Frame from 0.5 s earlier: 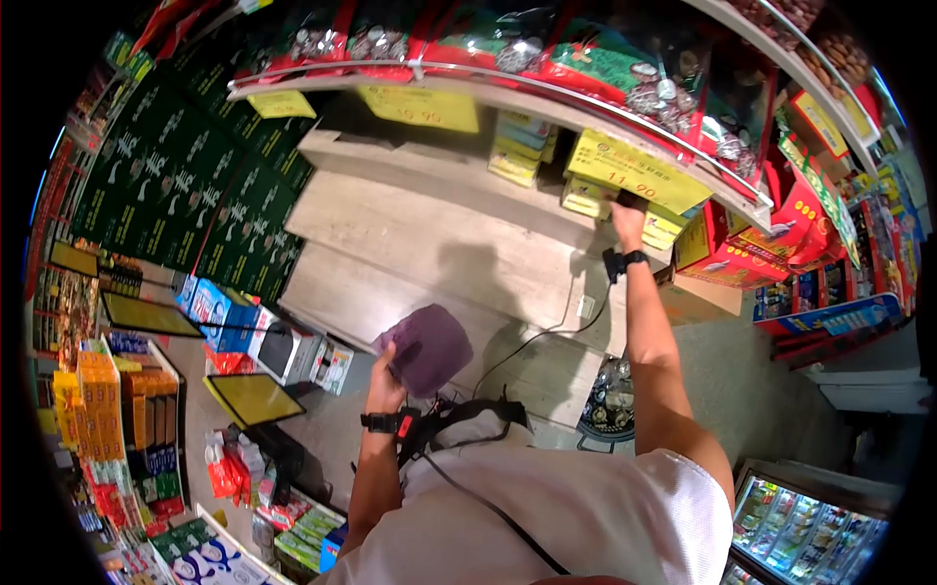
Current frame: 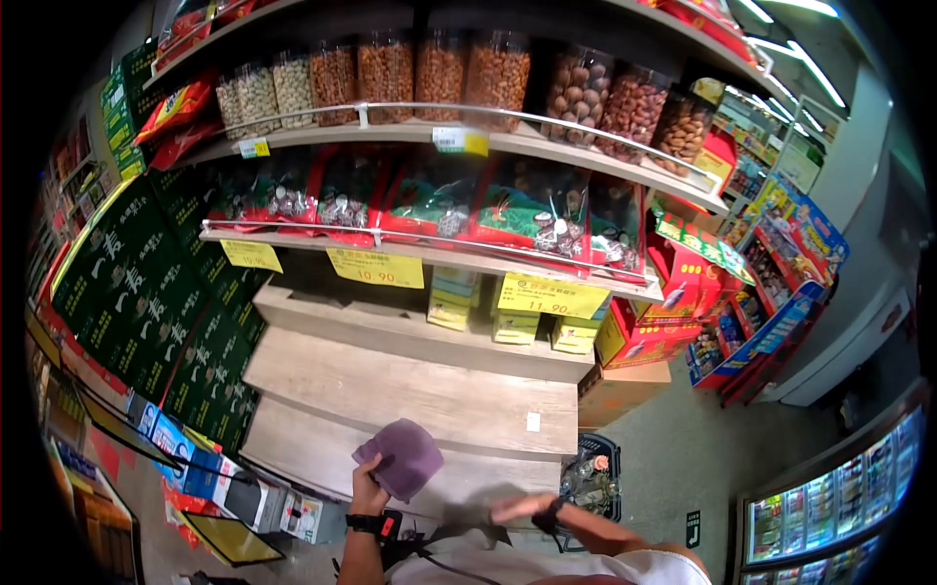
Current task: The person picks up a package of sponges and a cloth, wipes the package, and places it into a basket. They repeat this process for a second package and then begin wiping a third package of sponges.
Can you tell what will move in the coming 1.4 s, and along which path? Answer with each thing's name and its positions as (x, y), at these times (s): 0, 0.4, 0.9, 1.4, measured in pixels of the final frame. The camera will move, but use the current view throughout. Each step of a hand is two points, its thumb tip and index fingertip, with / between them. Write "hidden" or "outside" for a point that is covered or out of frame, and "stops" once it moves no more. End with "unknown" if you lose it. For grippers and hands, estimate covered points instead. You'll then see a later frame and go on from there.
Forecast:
purple cloth: (401, 458) (396, 469) (427, 512) (527, 560)
left hand: (377, 451)/(386, 439) (369, 467)/(384, 454) (411, 508)/(424, 499) (517, 558)/(529, 544)
right hand: (495, 517)/(482, 501) (489, 574)/(491, 560) outside outside

